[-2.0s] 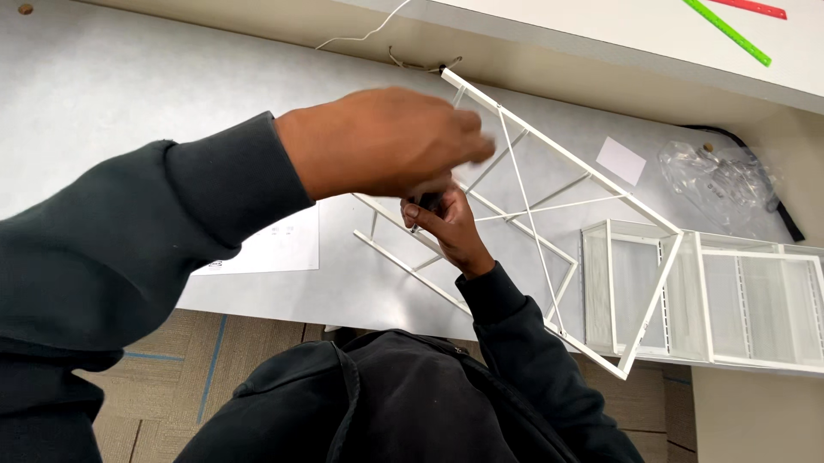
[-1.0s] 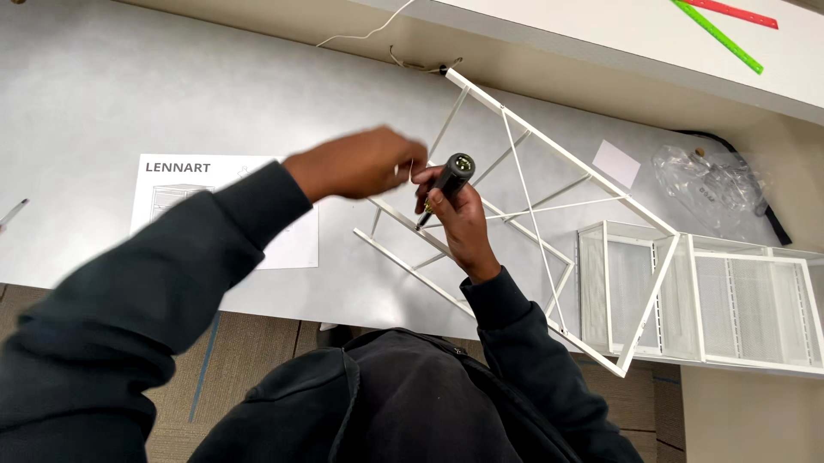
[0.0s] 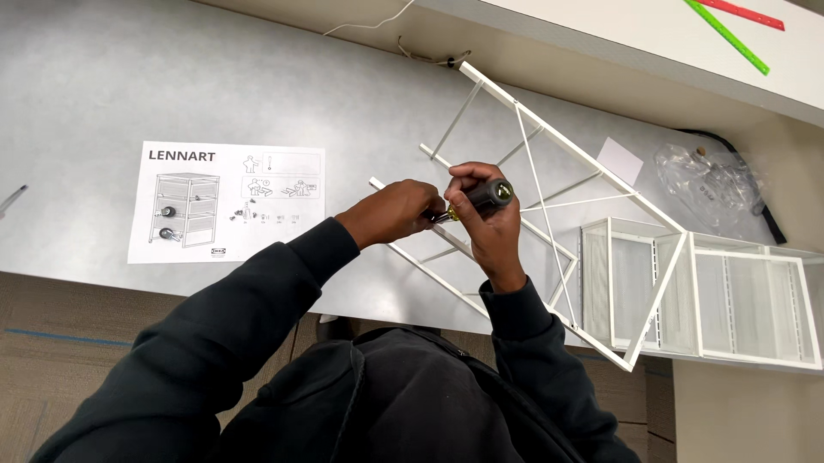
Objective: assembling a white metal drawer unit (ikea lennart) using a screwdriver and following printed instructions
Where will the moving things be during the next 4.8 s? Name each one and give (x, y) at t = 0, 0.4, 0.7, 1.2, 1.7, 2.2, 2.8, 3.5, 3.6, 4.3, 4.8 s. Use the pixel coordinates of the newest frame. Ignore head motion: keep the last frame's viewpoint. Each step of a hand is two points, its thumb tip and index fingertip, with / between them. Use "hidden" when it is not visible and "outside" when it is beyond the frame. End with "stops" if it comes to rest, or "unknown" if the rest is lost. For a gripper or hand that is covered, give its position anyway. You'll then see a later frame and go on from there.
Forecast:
white metal drawer unit frame: (534, 220) (533, 220) (532, 220) (526, 219) (521, 216) (519, 216) (521, 221) stops
left hand: (431, 224)/(436, 216) (433, 221)/(438, 215) (434, 224)/(437, 219) (432, 227)/(439, 222) (436, 230)/(441, 221) (439, 228)/(441, 219) (443, 236)/(439, 226) (444, 241)/(441, 231) stops
right hand: (450, 192)/(452, 168) (454, 187)/(457, 171) (452, 187)/(457, 172) (459, 178)/(464, 166) (466, 178)/(494, 167) (494, 186)/(486, 160) (495, 192)/(490, 170) (522, 204)/(479, 153) (497, 191)/(480, 167) (498, 199)/(484, 173) (519, 194)/(462, 192)

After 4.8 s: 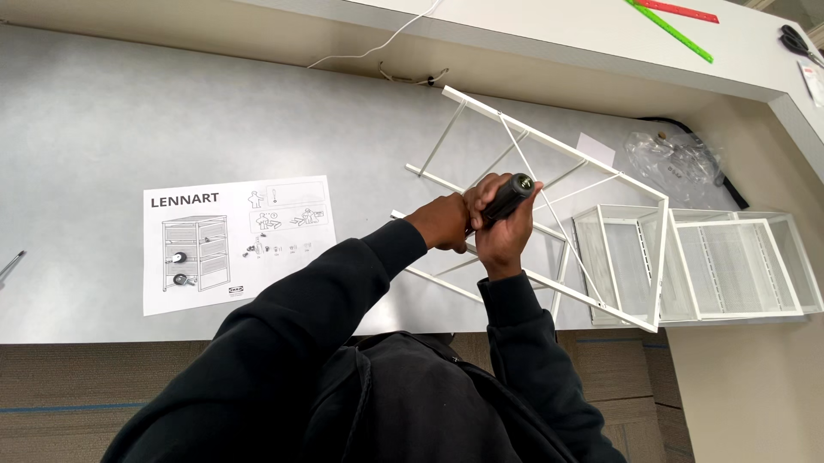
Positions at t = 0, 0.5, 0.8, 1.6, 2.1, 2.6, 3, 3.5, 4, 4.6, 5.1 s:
black and yellow screwdriver: (502, 202) (499, 202) (496, 209) (509, 240) (474, 243) (482, 248) (480, 251) (494, 259) (483, 277) (547, 222) (516, 112)
white metal drawer unit frame: (534, 216) (532, 216) (529, 216) (520, 213) (520, 214) (523, 213) (518, 212) (522, 214) (524, 223) (533, 233) (532, 228)
small dark screw: hidden hidden hidden (414, 257) hidden hidden hidden hidden (273, 275) stops
left hand: (466, 245)/(460, 236) (464, 254)/(458, 243) (460, 257)/(455, 247) (420, 260)/(419, 257) (445, 258)/(443, 263) (374, 248)/(369, 242) (288, 284)/(283, 281) (271, 280)/(268, 276) (369, 257)/(377, 261) (444, 285)/(438, 291) (455, 209)/(454, 207)
right hand: (544, 188)/(490, 193) (542, 195)/(496, 178) (537, 192)/(482, 196) (559, 218)/(522, 209) (456, 250)/(460, 240) (458, 252)/(464, 243) (459, 253)/(464, 244) (473, 254)/(479, 247) (466, 282)/(470, 268) (530, 209)/(518, 214) (533, 88)/(516, 90)

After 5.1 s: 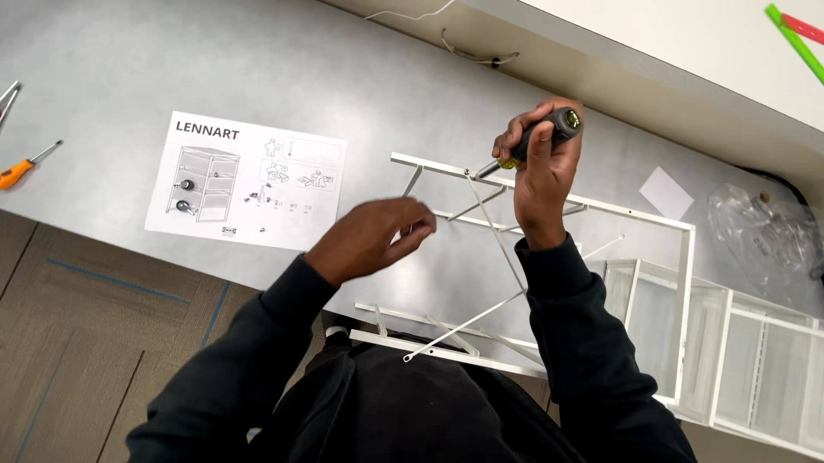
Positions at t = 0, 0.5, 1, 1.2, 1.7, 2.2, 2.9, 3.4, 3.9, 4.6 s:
black and yellow screwdriver: (529, 143) (513, 131) (506, 137) (505, 135) (502, 128) (514, 138) (517, 133) (493, 144) (489, 131) (494, 130)
left hand: (428, 234)/(429, 230) (493, 142)/(499, 125) (500, 131)/(516, 133) (541, 148)/(490, 122) (488, 102)/(503, 95) (502, 137)/(502, 122) (515, 131)/(523, 125) (483, 136)/(493, 139) (553, 49)/outside (501, 13)/(525, 18)
right hand: (555, 120)/(540, 114) (522, 117)/(509, 103) (473, 142)/(501, 145) (467, 141)/(485, 139) (470, 141)/(483, 154) (468, 151)/(487, 143) (488, 143)/(498, 148) (461, 143)/(471, 140) (457, 133)/(462, 129) (462, 137)/(466, 132)

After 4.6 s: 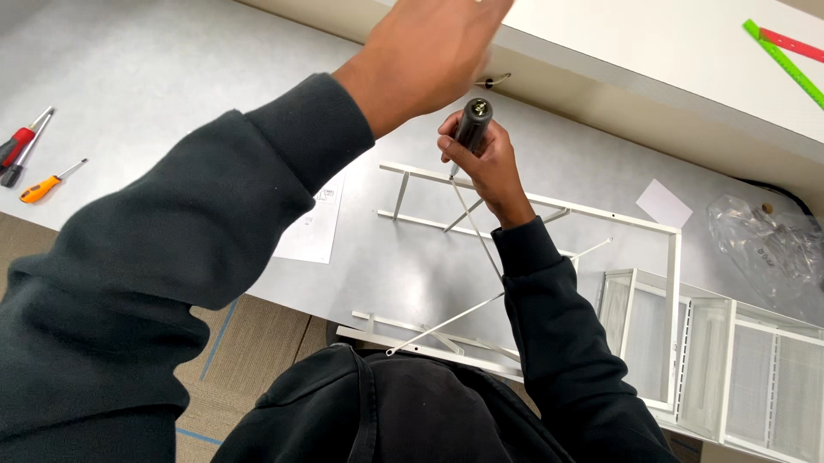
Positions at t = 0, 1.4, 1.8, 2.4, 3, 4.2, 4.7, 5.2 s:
black and yellow screwdriver: (469, 132) (543, 169) (557, 262) (535, 298) (534, 327) (525, 286) (523, 285) (613, 388)
white metal drawer unit frame: (515, 277) (515, 277) (515, 277) (515, 277) (515, 277) (503, 284) (503, 288) (489, 275)
white X-shaped cross brace: (506, 292) (506, 292) (506, 292) (506, 292) (506, 292) (507, 290) (515, 299) (589, 386)
left hand: (463, 23)/(484, 27) (462, 169)/(463, 170) (465, 174)/(462, 174) (415, 167)/(406, 177) (267, 234)/(273, 247) (383, 326)/(397, 316) (386, 342)/(385, 348) (378, 321)/(384, 333)
right hand: (438, 139)/(443, 135) (575, 168)/(556, 128) (596, 266)/(577, 229) (574, 302)/(553, 269) (565, 329)/(548, 297) (505, 284)/(532, 280) (512, 292)/(523, 297) (594, 379)/(599, 391)

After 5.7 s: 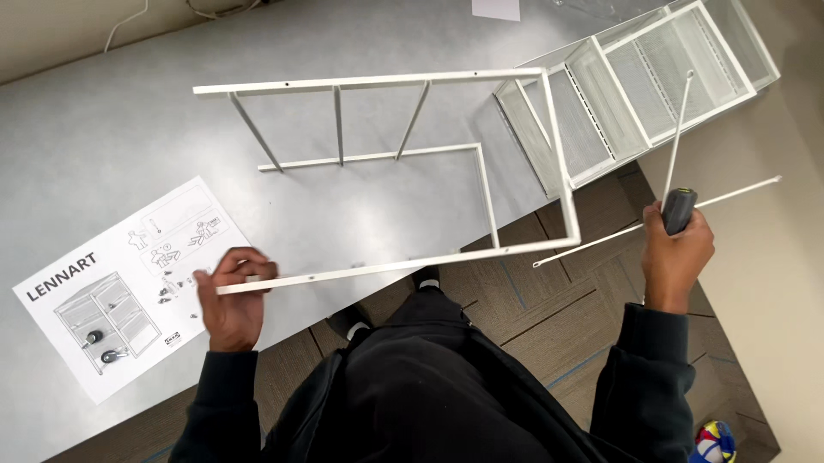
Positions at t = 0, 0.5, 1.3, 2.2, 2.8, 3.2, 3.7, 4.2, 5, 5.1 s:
black and yellow screwdriver: (677, 211) (690, 169) (625, 116) (606, 99) (587, 105) (576, 122) (501, 243) (458, 306) (420, 311) (423, 305)
white metal drawer unit frame: (393, 174) (391, 171) (386, 128) (350, 123) (364, 117) (338, 122) (343, 132) (343, 132) (348, 128) (348, 126)
white X-shaped cross brace: (663, 219) (675, 178) (630, 120) (607, 102) (573, 109) (566, 110) stops
left hand: (202, 269)/(272, 265) (255, 229)/(225, 221) (381, 190)/(327, 180) (325, 181)/(270, 140) (316, 152)/(281, 99) (258, 118)/(235, 90) (485, 247)/(476, 229) (468, 324)/(442, 310) (419, 348)/(421, 333) (422, 343)/(418, 328)
right hand: (651, 208)/(651, 209) (668, 170)/(673, 171) (615, 125)/(627, 119) (596, 107)/(606, 101) (574, 110)/(583, 108) (572, 112)/(567, 110) (497, 255)/(485, 234) (464, 319)/(439, 297) (437, 240)/(414, 221) (433, 237)/(410, 221)

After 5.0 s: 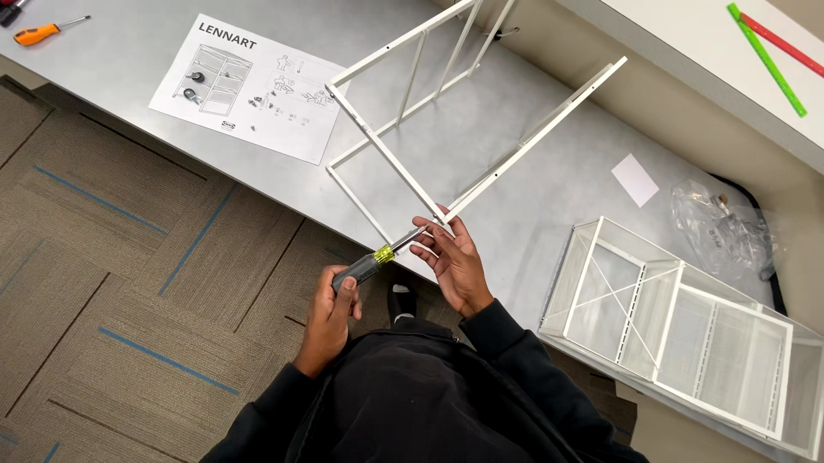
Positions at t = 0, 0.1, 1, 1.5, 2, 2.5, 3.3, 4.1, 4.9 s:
left hand: (346, 278)/(358, 278) (352, 274)/(360, 270) (353, 283)/(365, 278) (346, 280)/(361, 278) (364, 281)/(351, 268) (346, 263)/(367, 298) (375, 279)/(357, 269) (363, 259)/(346, 256) (381, 272)/(348, 253)
right hand: (438, 231)/(437, 210) (437, 227)/(435, 207) (430, 227)/(421, 208) (429, 227)/(425, 206) (431, 225)/(426, 204) (429, 224)/(427, 200) (421, 223)/(424, 198) (421, 218)/(420, 193) (447, 193)/(422, 193)

